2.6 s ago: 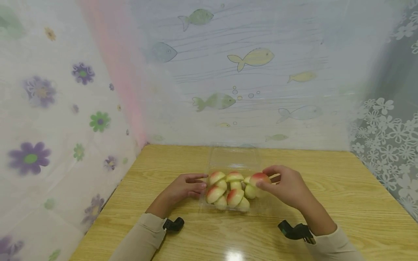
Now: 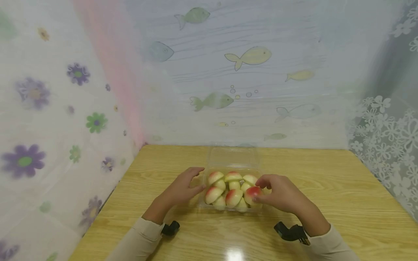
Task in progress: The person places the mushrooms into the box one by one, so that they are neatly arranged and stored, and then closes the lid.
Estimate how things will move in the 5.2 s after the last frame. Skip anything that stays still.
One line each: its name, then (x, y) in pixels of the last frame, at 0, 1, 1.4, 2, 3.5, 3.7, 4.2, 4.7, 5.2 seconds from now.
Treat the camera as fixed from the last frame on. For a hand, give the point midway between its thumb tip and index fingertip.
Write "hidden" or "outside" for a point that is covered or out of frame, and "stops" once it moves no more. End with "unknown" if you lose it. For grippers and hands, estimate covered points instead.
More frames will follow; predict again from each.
clear plastic box lid: (232, 157) (232, 157) (232, 157) (232, 157) (234, 158) (235, 157) (232, 146) (234, 147) (234, 157)
left hand: (204, 177) (204, 178) (203, 179) (163, 159) (207, 163) (207, 162) (205, 162) (203, 166) (198, 169)
right hand: (251, 193) (266, 179) (277, 174) (297, 162) (258, 161) (259, 162) (258, 160) (259, 164) (263, 167)

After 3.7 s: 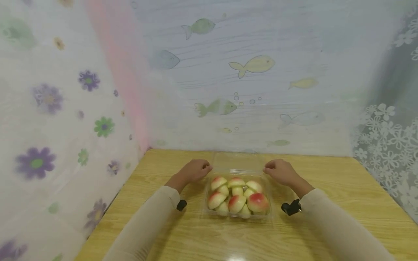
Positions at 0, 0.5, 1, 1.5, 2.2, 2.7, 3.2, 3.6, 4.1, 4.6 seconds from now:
clear plastic box lid: (238, 162) (235, 151) (237, 152) (237, 162) (237, 191) (238, 193) (239, 194) (239, 195) (239, 195) hidden
left hand: (210, 167) (208, 166) (206, 170) (202, 173) (203, 183) (204, 206) (205, 217) stops
right hand: (262, 167) (261, 165) (262, 169) (266, 173) (268, 185) (270, 203) (270, 224) stops

